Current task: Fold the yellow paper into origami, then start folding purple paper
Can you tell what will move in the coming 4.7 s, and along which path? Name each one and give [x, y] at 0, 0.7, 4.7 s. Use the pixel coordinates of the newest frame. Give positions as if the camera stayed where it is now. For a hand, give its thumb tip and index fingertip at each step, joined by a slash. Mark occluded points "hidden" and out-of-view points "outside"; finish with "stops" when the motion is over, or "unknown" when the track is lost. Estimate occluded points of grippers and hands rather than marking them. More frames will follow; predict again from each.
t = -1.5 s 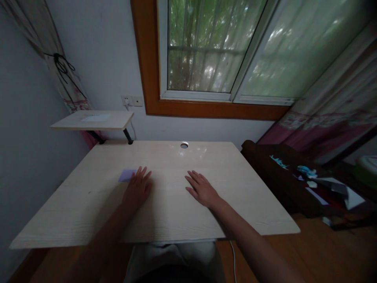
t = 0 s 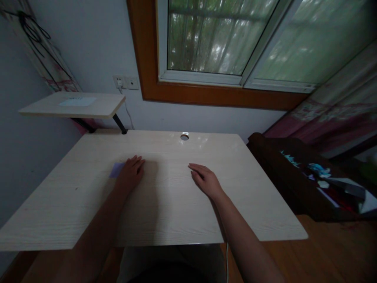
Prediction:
left hand: [142, 167]/[144, 161] [143, 169]/[146, 162] [101, 186]/[105, 178]
right hand: [195, 173]/[189, 166] [197, 168]/[192, 166] [196, 186]/[188, 180]

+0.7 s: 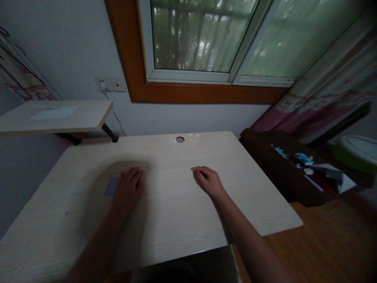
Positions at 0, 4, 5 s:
left hand: [141, 180]/[143, 172] [97, 212]/[100, 200] unknown
right hand: [198, 172]/[193, 171] [198, 191]/[191, 186] unknown

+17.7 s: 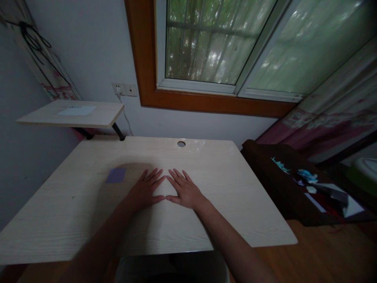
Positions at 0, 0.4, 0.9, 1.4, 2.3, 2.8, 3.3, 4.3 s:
small purple paper: [116, 175] [116, 175] [116, 175] [116, 175] [116, 175] [117, 174] [140, 172] [165, 159]

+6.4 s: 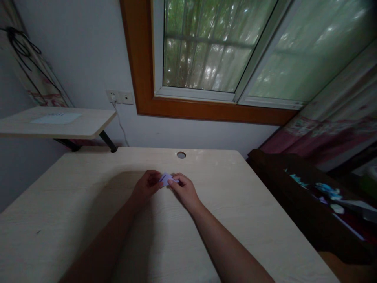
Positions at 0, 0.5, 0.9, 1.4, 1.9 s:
right hand: [169, 181]/[170, 185] [170, 181]/[173, 176] [170, 182]/[172, 174] [169, 183]/[172, 173] [170, 182]/[174, 171]

